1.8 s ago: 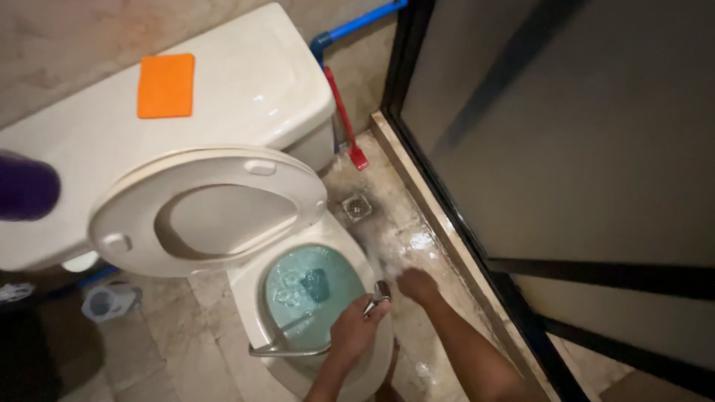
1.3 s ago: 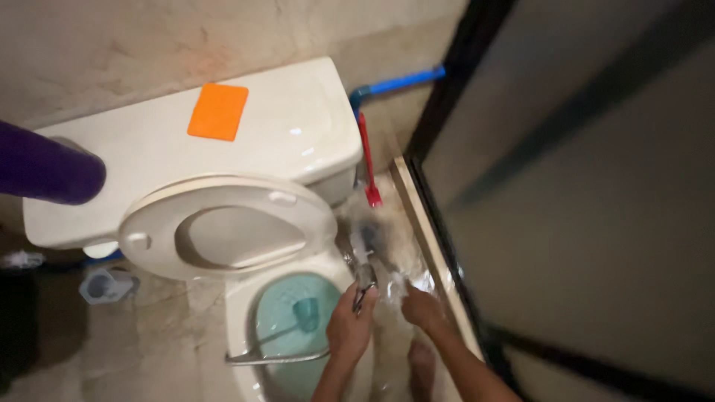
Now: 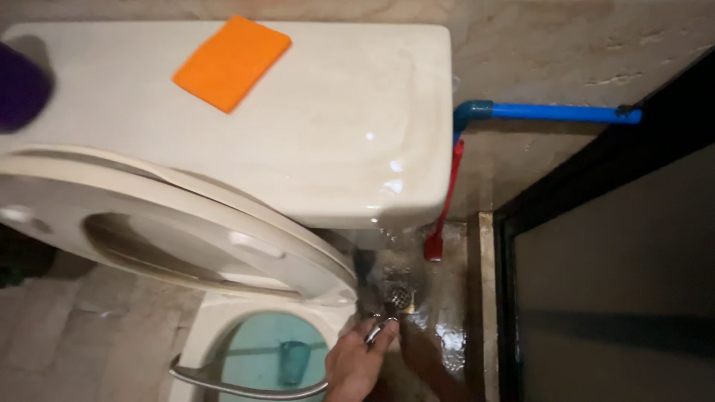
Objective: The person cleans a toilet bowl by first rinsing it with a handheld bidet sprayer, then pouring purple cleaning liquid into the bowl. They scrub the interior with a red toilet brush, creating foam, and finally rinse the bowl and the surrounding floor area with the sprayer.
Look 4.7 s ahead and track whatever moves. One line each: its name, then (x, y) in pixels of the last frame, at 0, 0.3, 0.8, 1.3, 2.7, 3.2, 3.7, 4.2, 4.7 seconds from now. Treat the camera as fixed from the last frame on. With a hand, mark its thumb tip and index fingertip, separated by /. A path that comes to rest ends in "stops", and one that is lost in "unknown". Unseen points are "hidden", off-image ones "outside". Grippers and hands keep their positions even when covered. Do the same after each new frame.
chrome handheld bidet sprayer: (380, 324) (382, 335) (366, 335) (372, 353) (463, 339) (432, 361) (438, 356) (422, 368) outside
gray-blue toilet brush with white handle: (366, 271) (368, 284) (364, 288) (373, 306) (458, 280) (458, 331) (462, 313) (420, 296) (386, 391)
left hand: (395, 327)/(379, 324) (398, 330)/(373, 323) (380, 344)/(364, 332) (388, 355)/(367, 365) (470, 351)/(465, 352) (447, 373)/(433, 364) (454, 363)/(441, 360) (441, 369)/(422, 369) outside
right hand: (398, 332)/(397, 319) (374, 311)/(374, 298) (365, 333)/(362, 324) (368, 328)/(366, 322) (457, 331)/(468, 325) (464, 379)/(475, 370) (436, 311)/(449, 295) (421, 323)/(425, 317) outside

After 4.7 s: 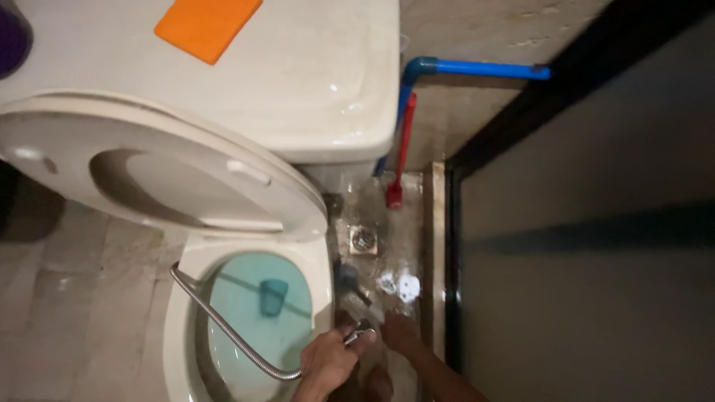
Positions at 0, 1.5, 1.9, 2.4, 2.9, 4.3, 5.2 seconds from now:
chrome handheld bidet sprayer: (359, 332) (116, 368) (137, 375) outside outside outside (102, 288)
gray-blue toilet brush with white handle: (361, 296) (381, 344) outside outside outside outside hidden
left hand: (372, 335)/(356, 338) (103, 385)/(133, 373) (122, 393)/(144, 378) outside outside outside (96, 288)/(117, 290)
right hand: (379, 325)/(383, 326) outside outside outside outside outside (119, 234)/(125, 232)

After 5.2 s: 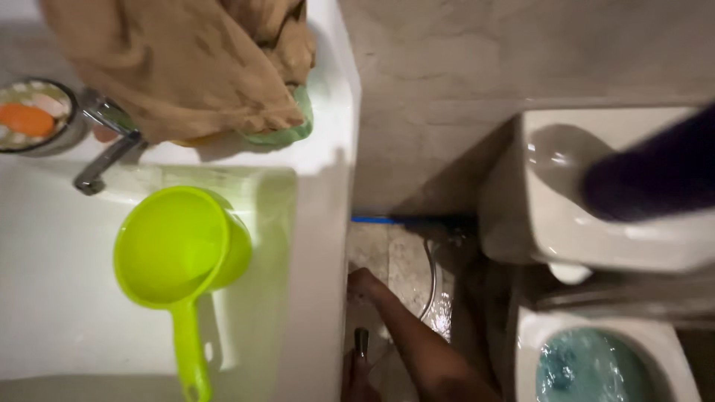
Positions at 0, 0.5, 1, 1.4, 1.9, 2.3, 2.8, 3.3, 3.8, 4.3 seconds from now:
chrome handheld bidet sprayer: (361, 344) (370, 269) (334, 233) (322, 184) outside outside outside hidden hidden hidden
gray-blue toilet brush with white handle: hidden hidden (354, 214) (317, 226) stops
purple cleaner bottle: (659, 173) (659, 173) (659, 173) (507, 165) (435, 177) (427, 210) (475, 276) outside (495, 384) (550, 369)
left hand: (362, 346)/(368, 345) (381, 282)/(383, 280) (335, 243)/(335, 236) (317, 200)/(320, 188) outside outside outside (322, 65)/(307, 30) (427, 359)/(421, 338) (474, 368)/(463, 350)
right hand: (341, 286)/(339, 282) (349, 221)/(345, 223) (364, 189)/(355, 195) (425, 169)/(527, 165) (362, 176)/(429, 157) (338, 217)/(413, 187) (399, 288)/(471, 269) outside outside/(526, 401) (550, 383)/(572, 374)

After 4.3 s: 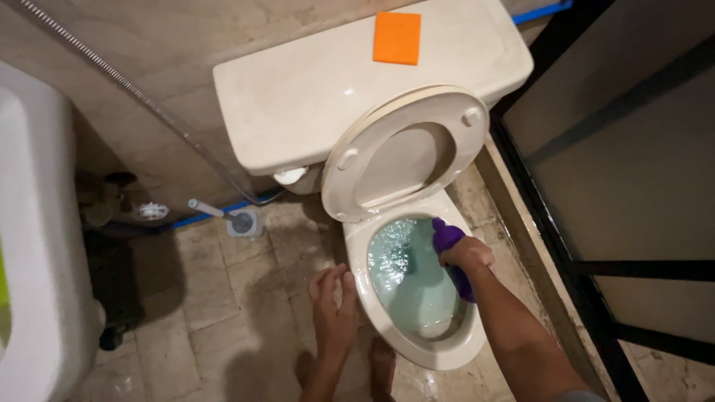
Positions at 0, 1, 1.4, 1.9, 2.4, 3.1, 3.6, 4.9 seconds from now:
purple cleaner bottle: (456, 257) (442, 362) (458, 375) (465, 318) (443, 257) (466, 301) (449, 307) (486, 269)
left hand: (347, 277)/(343, 268) (355, 305)/(355, 297) (372, 327)/(373, 320) (401, 267)/(392, 255) (370, 246)/(365, 240) (349, 259)/(346, 253) (345, 261)/(343, 256) (348, 263)/(349, 258)
right hand: (442, 266)/(459, 253) (431, 346)/(428, 354) (447, 364)/(449, 370) (456, 309)/(459, 314) (430, 273)/(452, 256) (454, 301)/(456, 287) (441, 318)/(447, 292) (462, 278)/(482, 264)

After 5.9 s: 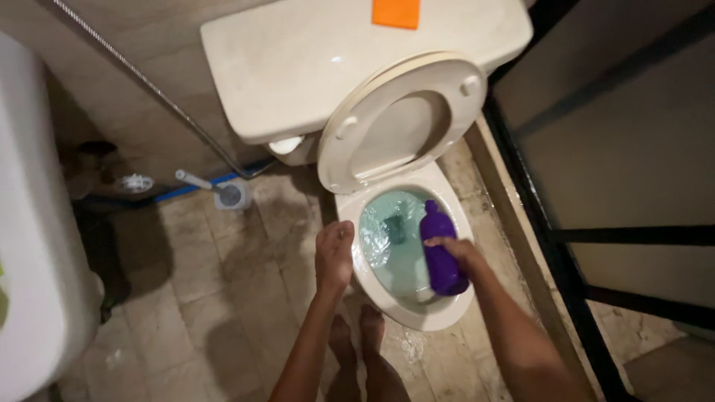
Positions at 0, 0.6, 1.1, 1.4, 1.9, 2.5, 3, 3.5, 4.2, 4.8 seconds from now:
purple cleaner bottle: (442, 251) (423, 232) outside outside outside outside stops
red toilet brush: hidden hidden hidden (465, 31) (465, 15) outside outside outside (359, 57) (292, 45)
left hand: (349, 228)/(349, 227) (452, 262)/(388, 197) outside outside outside outside outside outside outside/(217, 0) (221, 6)/(201, 20)
right hand: (430, 241)/(432, 244) (408, 257)/(429, 200) (350, 90)/outside outside (477, 21)/(473, 27) (459, 18)/(451, 21) (511, 12)/(507, 20) outside/(420, 15) (386, 53)/(382, 60) (329, 65)/(333, 72)

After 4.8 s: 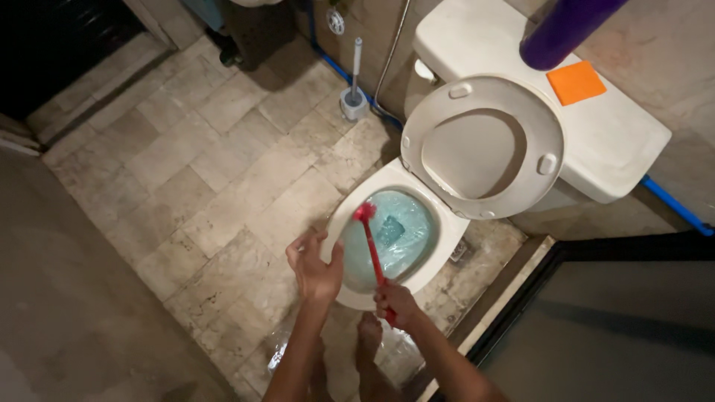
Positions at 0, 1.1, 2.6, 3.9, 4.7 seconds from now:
red toilet brush: (374, 257) (443, 292) (387, 295) (442, 270) (365, 293)
left hand: (342, 245)/(326, 235) (330, 225)/(319, 217) (367, 215)/(356, 200) (344, 277)/(330, 262) (335, 263)/(323, 249)
right hand: (380, 294)/(379, 297) (462, 334)/(459, 308) (405, 331)/(401, 325) (474, 314)/(466, 293) (359, 331)/(363, 321)

